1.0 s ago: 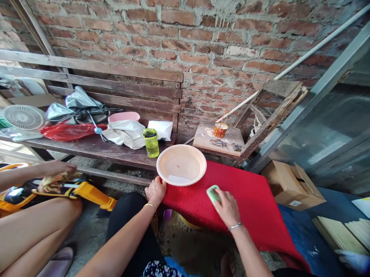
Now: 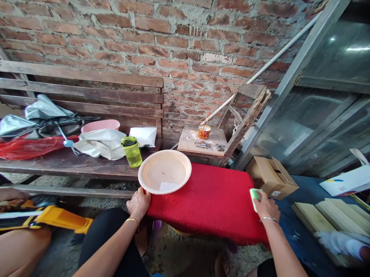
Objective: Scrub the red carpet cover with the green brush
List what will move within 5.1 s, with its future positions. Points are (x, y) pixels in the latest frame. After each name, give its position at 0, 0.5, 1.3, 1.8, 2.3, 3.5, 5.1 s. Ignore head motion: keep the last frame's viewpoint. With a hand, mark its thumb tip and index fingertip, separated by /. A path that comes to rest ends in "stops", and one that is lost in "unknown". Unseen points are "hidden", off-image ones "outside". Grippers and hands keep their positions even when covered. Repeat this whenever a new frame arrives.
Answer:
green scrub brush: (256, 198) (191, 191) (194, 177) (191, 170) hidden (262, 200) hidden
right hand: (256, 196)/(260, 192) (195, 195)/(192, 186) (197, 181)/(196, 174) (192, 173)/(192, 167) unknown

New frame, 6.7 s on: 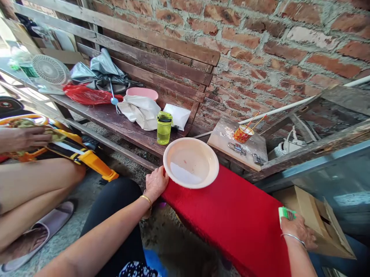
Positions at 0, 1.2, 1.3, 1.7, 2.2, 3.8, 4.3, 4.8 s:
green scrub brush: (287, 216) (298, 243) (299, 245) (305, 268) (216, 201) hidden (189, 200) outside

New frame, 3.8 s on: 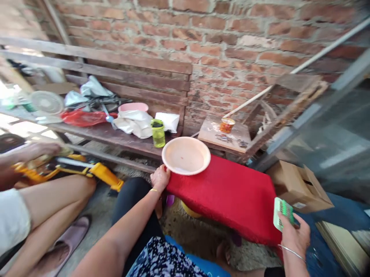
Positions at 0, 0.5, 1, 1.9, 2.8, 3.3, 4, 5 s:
green scrub brush: hidden (190, 187) (295, 237) (291, 237) (254, 199) (218, 181) (212, 175) (231, 166)
left hand: (167, 168)/(166, 169) (167, 168)/(165, 168) (167, 168)/(165, 168) (167, 169)/(164, 168) (167, 168)/(165, 168) (166, 169)/(165, 169) (165, 170)/(163, 171) (163, 172)/(157, 173)

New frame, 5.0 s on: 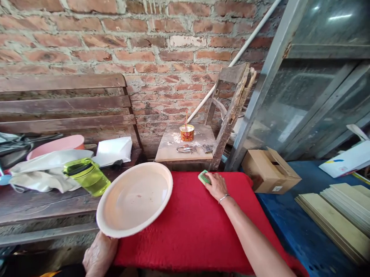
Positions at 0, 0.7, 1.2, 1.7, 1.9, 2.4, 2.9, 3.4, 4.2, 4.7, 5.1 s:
green scrub brush: (205, 178) (257, 197) (235, 197) (211, 198) (234, 205) (209, 216) (160, 247) (258, 236) (255, 255) (271, 256) (193, 244)
right hand: (207, 183)/(205, 175) (255, 186)/(254, 188) unknown

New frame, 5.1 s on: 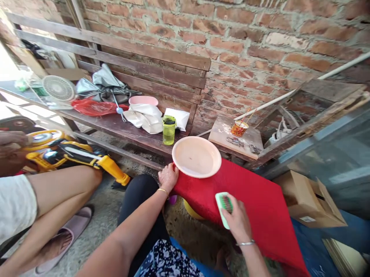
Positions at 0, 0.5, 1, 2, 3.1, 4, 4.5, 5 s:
green scrub brush: (225, 208) (236, 202) (249, 202) (273, 202) (241, 175) (283, 194) (259, 198) (230, 202)
right hand: (226, 208)/(227, 196) (234, 202)/(237, 192) unknown

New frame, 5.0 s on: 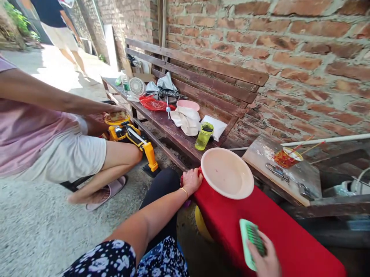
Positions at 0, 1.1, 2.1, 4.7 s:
green scrub brush: (253, 243) (252, 235) outside hidden
left hand: (200, 174)/(198, 172) (200, 175)/(198, 174) (199, 174)/(196, 173) (238, 223)/(234, 221)
right hand: (252, 237)/(255, 229) (247, 223)/(263, 225) outside unknown

